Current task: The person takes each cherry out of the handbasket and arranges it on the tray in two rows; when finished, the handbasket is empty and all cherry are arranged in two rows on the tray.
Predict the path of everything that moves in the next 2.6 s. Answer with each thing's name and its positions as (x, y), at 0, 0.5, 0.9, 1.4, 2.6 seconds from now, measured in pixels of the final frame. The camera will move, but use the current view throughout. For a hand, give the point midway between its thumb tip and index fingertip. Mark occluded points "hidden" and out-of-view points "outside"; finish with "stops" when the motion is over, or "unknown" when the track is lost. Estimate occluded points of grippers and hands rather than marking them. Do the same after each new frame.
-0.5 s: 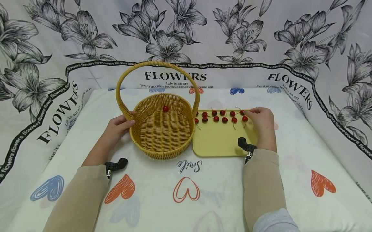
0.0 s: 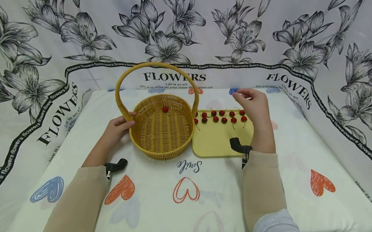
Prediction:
right hand: (232, 93) (200, 98) (156, 102) (158, 107) unknown

